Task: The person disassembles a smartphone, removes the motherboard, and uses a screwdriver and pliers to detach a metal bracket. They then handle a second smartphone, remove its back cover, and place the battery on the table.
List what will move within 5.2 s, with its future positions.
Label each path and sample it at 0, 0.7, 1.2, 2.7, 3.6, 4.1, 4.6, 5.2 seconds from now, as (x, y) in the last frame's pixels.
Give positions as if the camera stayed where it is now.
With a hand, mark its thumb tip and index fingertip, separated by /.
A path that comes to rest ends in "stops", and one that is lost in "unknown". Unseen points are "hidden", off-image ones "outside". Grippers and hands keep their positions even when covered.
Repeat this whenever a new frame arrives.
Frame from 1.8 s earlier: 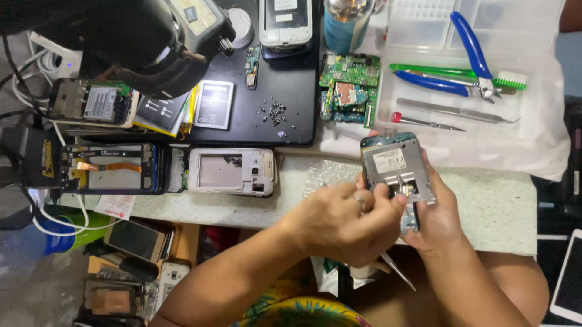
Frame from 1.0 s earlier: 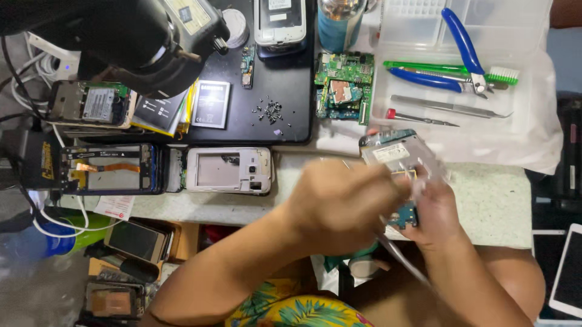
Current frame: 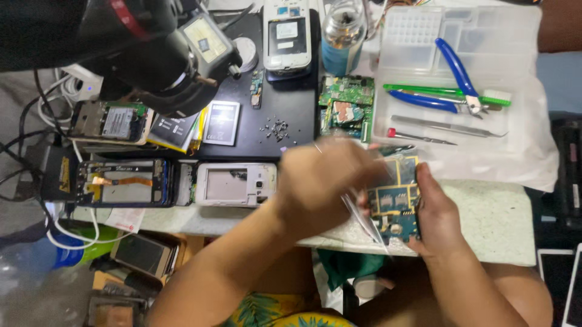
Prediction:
teal phone motherboard: (396, 195) (389, 192) (382, 194) (412, 163) (391, 185) (392, 190) (403, 185) (399, 183)
metal shield bracket: (375, 182) (387, 185) (334, 125) (422, 68) (419, 96) (412, 103) (424, 98) (416, 106)
slim metal pry tool: (355, 211) (378, 276) (256, 137) (369, 37) (377, 63) (368, 68) (387, 61) (374, 76)
left hand: (373, 175)/(369, 175) (366, 218)/(366, 213) (302, 130)/(293, 132) (397, 29)/(392, 29) (399, 59)/(394, 78) (389, 64)/(387, 80) (405, 55)/(395, 64) (402, 90)/(390, 83)
right hand: (425, 162)/(375, 167) (418, 156)/(373, 152) (417, 156)/(361, 169) (451, 132)/(394, 136) (398, 163)/(384, 156) (389, 168)/(384, 162) (398, 168)/(406, 168) (402, 155)/(392, 152)

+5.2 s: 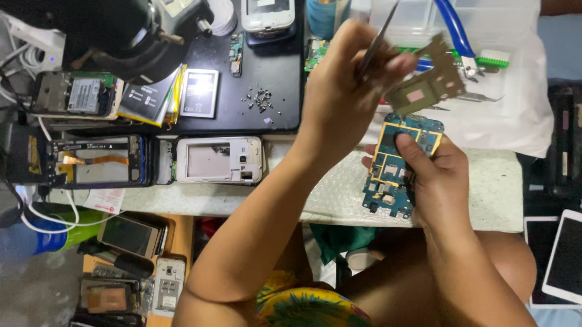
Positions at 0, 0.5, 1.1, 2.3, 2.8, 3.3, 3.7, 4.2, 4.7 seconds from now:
teal phone motherboard: (399, 165) (408, 167) (395, 174) (388, 177) (397, 175) (457, 173) (462, 172) (397, 171) (397, 163)
metal shield bracket: (424, 77) (407, 165) (412, 150) (393, 148) (366, 184) (412, 162) (427, 148) (366, 161) (358, 157)
slim metal pry tool: (376, 42) (362, 218) (378, 199) (356, 199) (342, 237) (287, 167) (329, 106) (460, 90) (460, 90)
blue-handled cutting pliers: (454, 47) (454, 47) (454, 47) (454, 47) (454, 47) (454, 47) (454, 47) (480, 61) outside
left hand: (409, 59)/(395, 51) (368, 177)/(383, 166) (377, 147)/(383, 139) (341, 148)/(358, 142) (346, 186)/(337, 194) (289, 177)/(284, 161) (307, 130)/(318, 114) (485, 36)/(486, 28) outside
right hand: (405, 134)/(393, 131) (430, 130)/(410, 133) (409, 142)/(400, 128) (401, 144)/(387, 139) (409, 140)/(393, 140) (482, 137)/(465, 139) (491, 126)/(465, 114) (418, 129)/(402, 128) (406, 132)/(395, 122)

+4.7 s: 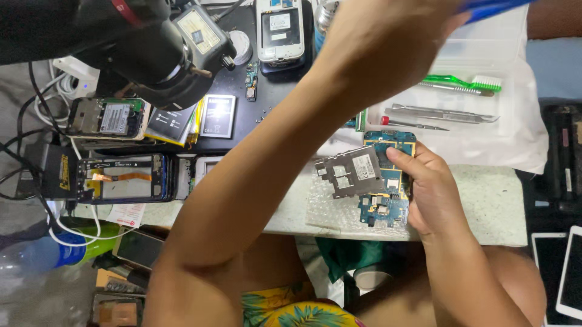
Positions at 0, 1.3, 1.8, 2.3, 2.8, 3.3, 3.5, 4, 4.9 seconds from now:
teal phone motherboard: (387, 179) (378, 199) (377, 198) (374, 194) (374, 192) (372, 191) (372, 192) (374, 192) (377, 183)
metal shield bracket: (351, 174) (349, 212) (352, 208) (354, 203) (355, 201) (353, 201) (352, 200) (354, 199) (347, 191)
blue-handled cutting pliers: (486, 7) (313, 208) (319, 206) (325, 204) (327, 204) (324, 200) (330, 200) (331, 198) (297, 199)
left hand: (440, 27)/(434, 12) (308, 213)/(313, 215) (310, 208)/(319, 209) (318, 206)/(328, 205) (323, 200)/(334, 201) (324, 193)/(332, 205) (324, 193)/(334, 204) (332, 194)/(332, 207) (307, 219)/(318, 213)
right hand: (393, 151)/(383, 142) (368, 184)/(359, 177) (369, 182)/(362, 176) (360, 191)/(365, 173) (359, 188)/(363, 168) (356, 186)/(360, 166) (356, 183)/(360, 164) (357, 183)/(356, 163) (363, 182)/(362, 151)

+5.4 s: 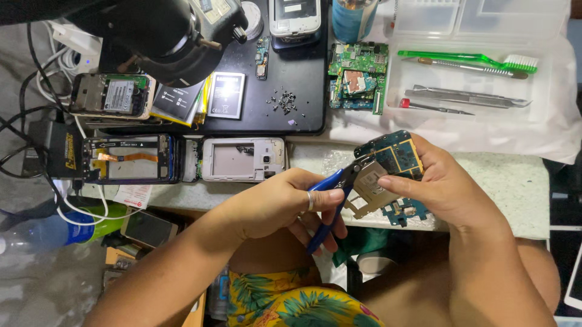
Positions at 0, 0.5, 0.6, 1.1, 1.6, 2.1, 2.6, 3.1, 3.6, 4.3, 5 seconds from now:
teal phone motherboard: (396, 176) (394, 175) (392, 175) (388, 175) (390, 178) (395, 181) (398, 176) (399, 162) (394, 156) (392, 161) (440, 130)
metal shield bracket: (368, 189) (371, 188) (370, 186) (369, 185) (365, 190) (362, 196) (360, 193) (360, 178) (235, 176) (226, 153) (232, 155)
blue-handled cutting pliers: (331, 198) (341, 192) (341, 189) (342, 182) (335, 178) (334, 165) (334, 163) (299, 183) (194, 173) (241, 189) (354, 159)
left hand: (338, 193)/(328, 216) (342, 184)/(337, 211) (347, 186)/(343, 211) (352, 181)/(353, 204) (350, 194)/(332, 208) (316, 169)/(306, 173) (312, 180)/(311, 173) (329, 199)/(325, 187) (204, 189)/(202, 169) (247, 191)/(236, 185) (368, 185)/(349, 170)
right hand: (383, 184)/(379, 156) (381, 181)/(381, 157) (380, 180)/(380, 156) (379, 175)/(379, 142) (378, 183)/(373, 155) (376, 181)/(371, 156) (380, 175)/(377, 144) (388, 164)/(389, 134) (392, 147)/(386, 124) (389, 149)/(386, 123) (445, 122)/(449, 96)

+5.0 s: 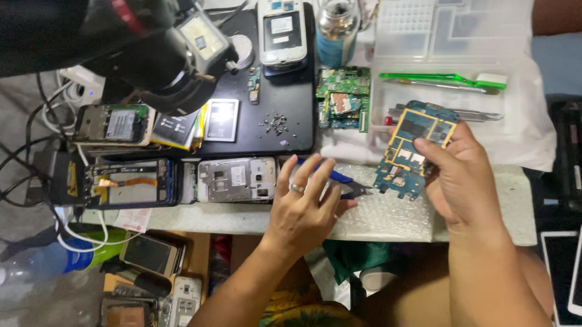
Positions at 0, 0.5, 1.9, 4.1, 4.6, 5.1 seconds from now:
teal phone motherboard: (416, 150) (394, 166) (375, 161) (344, 99) (333, 87) (326, 98)
blue-handled cutting pliers: (335, 179) (315, 192) stops
bottle with blue label: (337, 33) (337, 33) (337, 33) (381, 30) (357, 37) (357, 37)
left hand: (354, 203)/(335, 190) (359, 219)/(370, 202) (337, 200)/(336, 196) (380, 31)/outside (338, 122)/(341, 110) (340, 182)/(338, 171)
right hand: (419, 142)/(420, 119) (399, 154)/(397, 134) (445, 130)/(425, 119) (376, 154)/(373, 153) (396, 137)/(401, 130) (410, 142)/(408, 140)

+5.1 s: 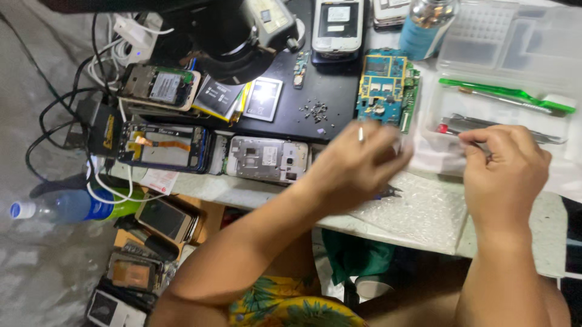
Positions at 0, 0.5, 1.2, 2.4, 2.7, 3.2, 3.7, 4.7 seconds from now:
gold smartphone: (164, 219) (164, 219) (157, 207) (436, 172) (436, 171) (454, 161) (450, 163) (446, 164)
left hand: (391, 172)/(392, 161) (191, 230)/(183, 218) (166, 230)/(161, 210) (382, 196)/(398, 177) (383, 198)/(401, 176) (411, 222)/(407, 181) (408, 214)/(403, 175) (397, 203)/(399, 175)
right hand: (468, 150)/(467, 146) (487, 150)/(483, 163) (428, 164)/(435, 171) (469, 162)/(451, 119) (463, 158)/(453, 118) (471, 163)/(465, 115) (469, 161)/(459, 118) (468, 157)/(465, 125)

